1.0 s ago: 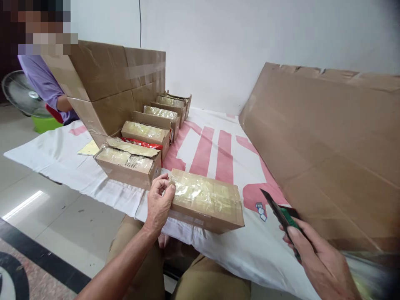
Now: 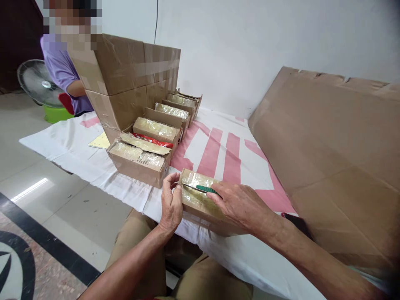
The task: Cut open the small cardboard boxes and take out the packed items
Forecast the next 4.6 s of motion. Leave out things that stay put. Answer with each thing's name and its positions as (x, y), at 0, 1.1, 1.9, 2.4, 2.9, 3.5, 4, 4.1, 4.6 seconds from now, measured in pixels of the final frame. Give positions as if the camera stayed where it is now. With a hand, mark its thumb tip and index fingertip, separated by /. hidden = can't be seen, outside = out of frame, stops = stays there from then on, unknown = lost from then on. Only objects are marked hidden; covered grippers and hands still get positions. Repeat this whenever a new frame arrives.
small taped cardboard box: (209, 203) (213, 205) (215, 207) (215, 204) (215, 205) (214, 207) (218, 205) (215, 206) (219, 208)
green utility knife: (203, 189) (299, 218) (264, 241) stops
left hand: (179, 184)/(178, 175) (178, 184)/(179, 177) (187, 195)/(183, 187) (191, 192)/(188, 182) (190, 189)/(187, 182) (189, 191)/(188, 190) (180, 207)/(183, 208) (173, 214)/(182, 216) (180, 221)/(186, 223)
right hand: (211, 192)/(212, 194) (316, 220)/(306, 222) (264, 217)/(255, 204) (249, 197)/(237, 192) (238, 192)/(230, 182) (192, 169)/(189, 172) (230, 174)/(222, 165) (235, 172)/(230, 163) (222, 202)/(224, 203)

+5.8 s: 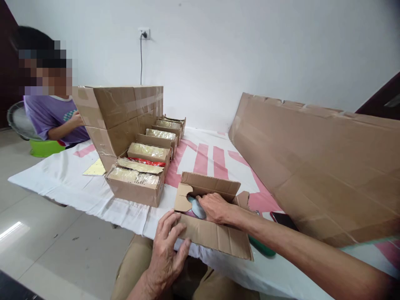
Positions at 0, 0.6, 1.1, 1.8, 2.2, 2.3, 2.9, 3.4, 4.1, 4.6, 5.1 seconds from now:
small taped cardboard box: (211, 215) (219, 212) (207, 190) (217, 191) (217, 191) (217, 191) (217, 191) (217, 191) (217, 191) (217, 191) (224, 207)
pink wet wipes pack: (196, 208) (218, 194) (278, 235) (112, 204) (125, 206) (126, 206) (133, 192) (142, 176) (146, 173) stops
left hand: (185, 235)/(187, 228) (183, 219)/(193, 215) (187, 202)/(196, 186) (105, 224)/(103, 209) (114, 219)/(104, 205) (118, 215)/(108, 203) (127, 198)/(121, 189) (136, 183)/(132, 174) (138, 181)/(132, 169) (183, 211)/(176, 188) (195, 208)/(184, 186)
right hand: (203, 215)/(199, 203) (227, 198)/(220, 181) (293, 236)/(277, 196) (129, 211)/(124, 193) (153, 227)/(152, 218) (147, 225)/(148, 217) (147, 206)/(149, 204) (153, 187)/(154, 186) (157, 194)/(157, 184) (255, 245)/(250, 235) (243, 237)/(257, 216)

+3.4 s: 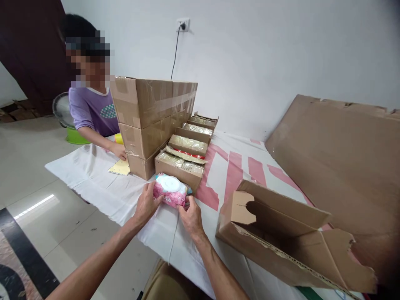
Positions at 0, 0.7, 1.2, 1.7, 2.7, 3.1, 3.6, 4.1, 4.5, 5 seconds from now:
small taped cardboard box: (284, 239) (284, 239) (284, 239) (310, 281) (252, 275) (255, 278) (257, 278) (260, 282) (163, 214) (161, 203)
left hand: (160, 194)/(158, 183) (163, 193)/(158, 178) (226, 256)/(214, 217) (263, 276)/(233, 221) (214, 269)/(211, 258) (213, 267)/(204, 251) (213, 262)/(196, 237) (212, 277)/(197, 236) (139, 217)/(135, 202) (144, 214)/(126, 195)
right hand: (180, 204)/(181, 202) (185, 214)/(185, 201) outside outside outside/(297, 270) outside/(319, 265) (325, 268)/(305, 240) outside/(294, 263) (192, 226)/(196, 194) (193, 241)/(205, 203)

